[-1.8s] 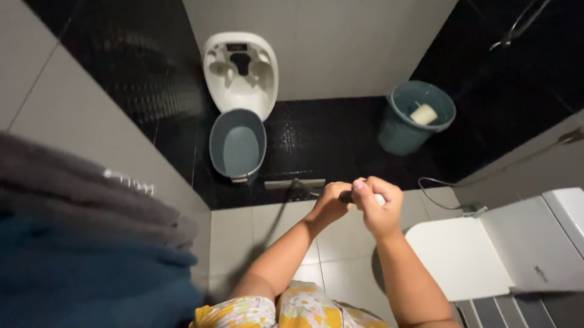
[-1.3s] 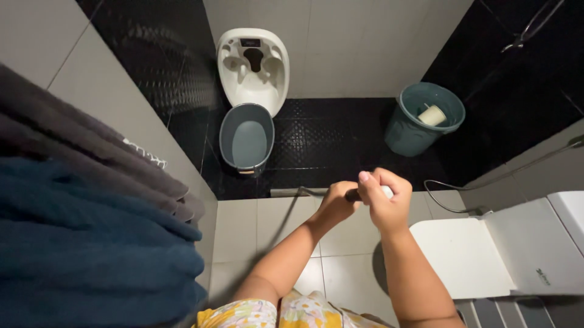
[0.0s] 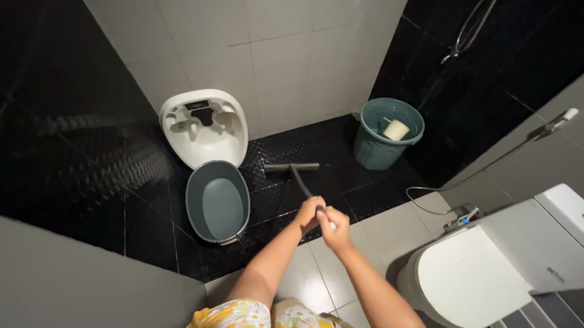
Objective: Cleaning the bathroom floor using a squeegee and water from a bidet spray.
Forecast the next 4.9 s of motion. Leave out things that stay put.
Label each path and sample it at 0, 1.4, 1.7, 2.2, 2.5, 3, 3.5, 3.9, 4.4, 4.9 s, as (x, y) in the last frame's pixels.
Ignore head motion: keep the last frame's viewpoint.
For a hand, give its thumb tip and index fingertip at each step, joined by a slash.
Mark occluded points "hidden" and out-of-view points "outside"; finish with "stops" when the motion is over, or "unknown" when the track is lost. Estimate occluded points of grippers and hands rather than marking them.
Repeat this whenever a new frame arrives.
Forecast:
long-handled grey floor squeegee: (303, 187) (416, 254) (399, 185) (411, 163) (464, 204) (505, 247) (456, 196) (426, 152) (414, 147) (401, 160)
left hand: (327, 211)/(324, 210) (447, 283)/(434, 289) (417, 209)/(410, 213) (444, 176)/(444, 173) (501, 213)/(504, 214) (530, 267)/(525, 268) (474, 227)/(464, 227) (440, 175)/(431, 179) (438, 181)/(431, 178) (414, 192)/(408, 192)
right hand: (320, 212)/(321, 217) (472, 323)/outside (424, 218)/(428, 227) (461, 154)/(463, 170) (543, 191)/(553, 213) outside (499, 237)/(507, 247) (451, 165)/(457, 175) (467, 152)/(477, 165) (433, 190)/(441, 200)

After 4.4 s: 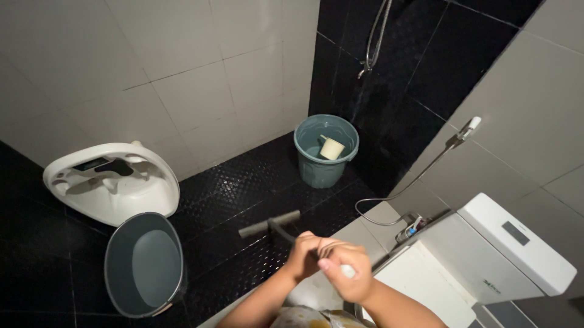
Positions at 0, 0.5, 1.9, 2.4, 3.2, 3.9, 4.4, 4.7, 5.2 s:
long-handled grey floor squeegee: (286, 235) (295, 230) (257, 256) (241, 249) (277, 178) (265, 204) (258, 290) (286, 263) (318, 218)
left hand: (330, 257)/(322, 255) (323, 253)/(317, 255) (266, 294)/(263, 294) (254, 281)/(252, 282) (293, 204)/(286, 205) (288, 225)/(289, 220) outside/(274, 321) (300, 298)/(299, 293) (335, 251)/(331, 246)
right hand: (320, 262)/(335, 274) (321, 276)/(330, 286) outside (209, 316)/(218, 326) (268, 210)/(278, 220) (262, 222)/(268, 234) outside (266, 313)/outside (317, 246)/(321, 260)

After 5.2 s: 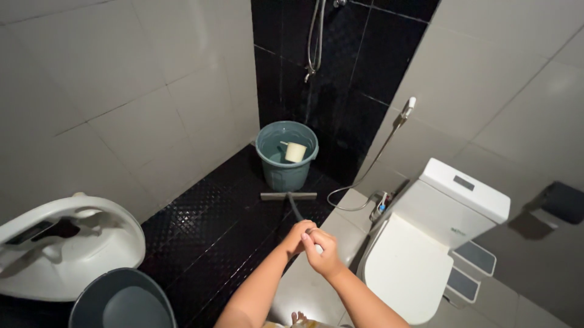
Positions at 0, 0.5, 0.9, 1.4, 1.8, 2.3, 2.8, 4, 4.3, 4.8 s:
long-handled grey floor squeegee: (296, 210) (285, 235) (215, 322) (188, 247) (190, 199) (179, 244) outside (122, 254) (124, 314) outside
left hand: (317, 238)/(313, 234) (313, 263)/(304, 259) outside (221, 268)/(217, 268) (216, 224)/(216, 224) (225, 257)/(216, 256) outside (171, 262)/(167, 265) (187, 308)/(180, 315) outside
right hand: (304, 234)/(310, 245) (292, 267)/(301, 278) outside (184, 294)/(194, 301) (185, 241)/(196, 242) (181, 275)/(195, 278) outside (127, 295)/(140, 299) outside outside

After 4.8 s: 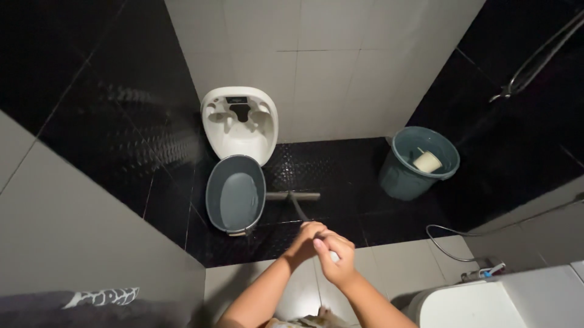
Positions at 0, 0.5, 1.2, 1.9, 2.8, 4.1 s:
long-handled grey floor squeegee: (299, 210) (325, 232) outside (365, 270) outside (448, 214)
left hand: (329, 238)/(319, 237) (350, 261)/(342, 254) outside (392, 304)/(380, 304) outside (454, 252)/(445, 249)
right hand: (316, 240)/(321, 251) (344, 266)/(350, 277) outside outside outside (462, 248)/(465, 260)

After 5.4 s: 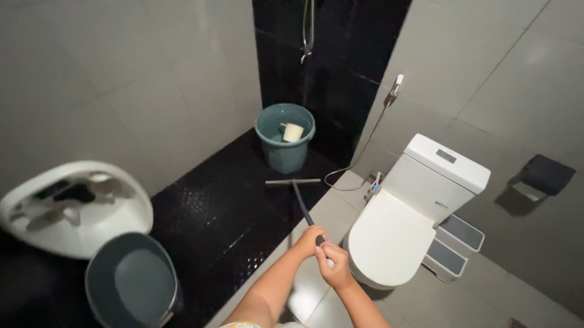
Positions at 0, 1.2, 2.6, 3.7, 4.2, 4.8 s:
long-handled grey floor squeegee: (303, 206) (244, 252) (196, 155) (188, 234) (186, 164) (198, 168)
left hand: (328, 240)/(321, 239) (288, 275)/(280, 276) (234, 171)/(230, 170) (232, 259)/(223, 262) (209, 194)/(206, 195) (221, 198)/(216, 197)
right hand: (317, 246)/(320, 256) (265, 299)/(278, 312) (201, 157)/(209, 165) (195, 284)/(203, 291) (177, 198)/(186, 204) (188, 192)/(197, 202)

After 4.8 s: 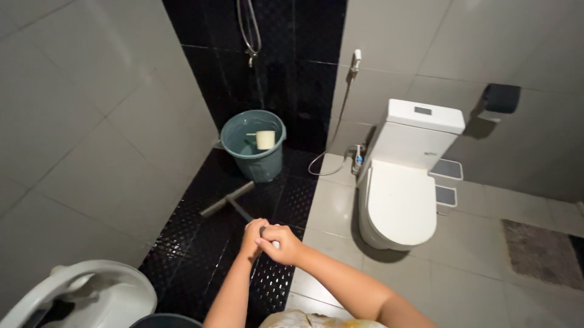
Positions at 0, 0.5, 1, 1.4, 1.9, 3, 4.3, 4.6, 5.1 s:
long-handled grey floor squeegee: (242, 211) (346, 281) (358, 247) (339, 186) (334, 178) (311, 275) outside outside outside
left hand: (272, 229)/(266, 231) (376, 298)/(367, 295) (392, 270)/(380, 274) (365, 211)/(356, 212) (359, 203)/(353, 202) (345, 269)/(338, 280) (354, 289)/(348, 292) outside outside
right hand: (258, 241)/(271, 247) outside (407, 299)/(415, 308) (370, 215)/(375, 223) (366, 200)/(370, 207) (376, 309)/(390, 309) (377, 326)/(391, 326) outside outside

